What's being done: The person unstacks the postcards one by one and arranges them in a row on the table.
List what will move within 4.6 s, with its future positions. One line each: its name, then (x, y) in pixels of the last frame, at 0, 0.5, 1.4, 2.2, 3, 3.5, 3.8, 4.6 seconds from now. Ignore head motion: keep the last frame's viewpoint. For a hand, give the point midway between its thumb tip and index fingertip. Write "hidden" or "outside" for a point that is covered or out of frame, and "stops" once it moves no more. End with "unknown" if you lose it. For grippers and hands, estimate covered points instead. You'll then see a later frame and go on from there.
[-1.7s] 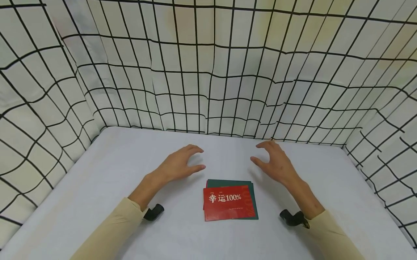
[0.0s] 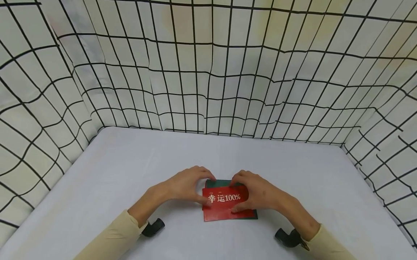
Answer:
red postcard reading 幸运100%: (227, 203) (227, 203) (226, 197) (224, 178) (214, 167) (208, 162) (204, 159) (190, 153)
left hand: (205, 193) (205, 196) (204, 196) (203, 179) (193, 166) (185, 161) (181, 158) (165, 156)
right hand: (222, 198) (222, 200) (222, 197) (220, 181) (223, 162) (219, 159) (216, 157) (204, 156)

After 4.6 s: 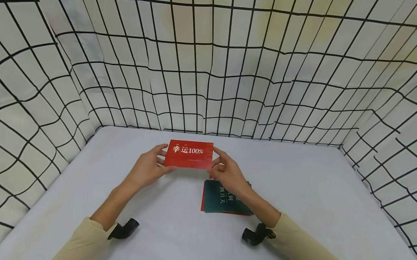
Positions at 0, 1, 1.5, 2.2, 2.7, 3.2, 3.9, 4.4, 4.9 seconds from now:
red postcard reading 幸运100%: (189, 154) (174, 150) (168, 149) (161, 149) (156, 149) (150, 150) (146, 149) (139, 149) (134, 148)
left hand: (164, 156) (149, 155) (144, 153) (137, 153) (132, 154) (126, 155) (121, 154) (116, 155) (112, 155)
right hand: (203, 157) (188, 156) (181, 156) (173, 157) (167, 158) (161, 159) (154, 159) (146, 161) (140, 162)

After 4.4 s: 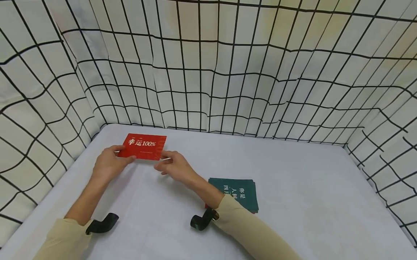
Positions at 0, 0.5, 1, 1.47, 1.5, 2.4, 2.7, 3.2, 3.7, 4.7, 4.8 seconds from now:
red postcard reading 幸运100%: (143, 147) (139, 146) (136, 148) stops
left hand: (120, 152) (117, 153) (115, 155) (114, 155) (114, 155) (114, 156) (115, 154) (127, 152) (143, 155) (163, 163) (164, 163)
right hand: (150, 158) (144, 160) (139, 163) (136, 164) (136, 164) (138, 165) (141, 163) (151, 162) (167, 160) (191, 164) (193, 164)

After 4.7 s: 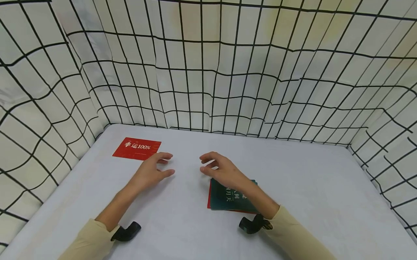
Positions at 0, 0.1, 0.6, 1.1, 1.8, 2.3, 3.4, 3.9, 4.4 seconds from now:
left hand: (165, 163) (167, 163) (176, 166) (184, 170) (196, 177) (200, 182) (207, 189) stops
right hand: (193, 164) (196, 164) (206, 167) (212, 169) (221, 175) (226, 178) (228, 191) (228, 198) (227, 198)

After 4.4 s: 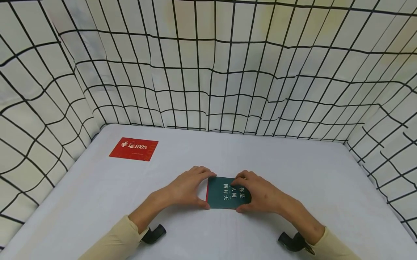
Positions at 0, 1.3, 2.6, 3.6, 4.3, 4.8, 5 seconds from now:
teal postcard reading 你是人间四月天: (231, 193) (229, 185) (222, 166) (210, 157) (204, 156) (201, 155) (199, 154)
left hand: (206, 190) (206, 185) (197, 168) (181, 158) (177, 158) (174, 159) (173, 159)
right hand: (225, 197) (224, 187) (229, 167) (221, 161) (215, 159) (212, 158) (210, 159)

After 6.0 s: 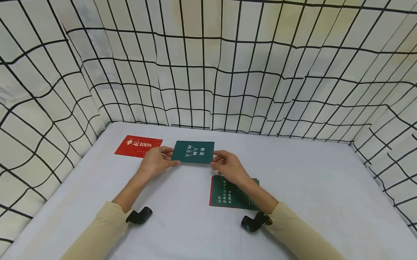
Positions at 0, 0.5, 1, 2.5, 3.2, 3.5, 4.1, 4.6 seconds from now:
teal postcard reading 你是人间四月天: (193, 152) (187, 152) (184, 152) (179, 153) stops
left hand: (169, 156) (163, 156) (160, 156) (157, 155) (157, 156) (159, 155) (174, 155) (185, 160)
right hand: (204, 158) (197, 158) (194, 158) (190, 159) (189, 160) (189, 160) (196, 159) (206, 160)

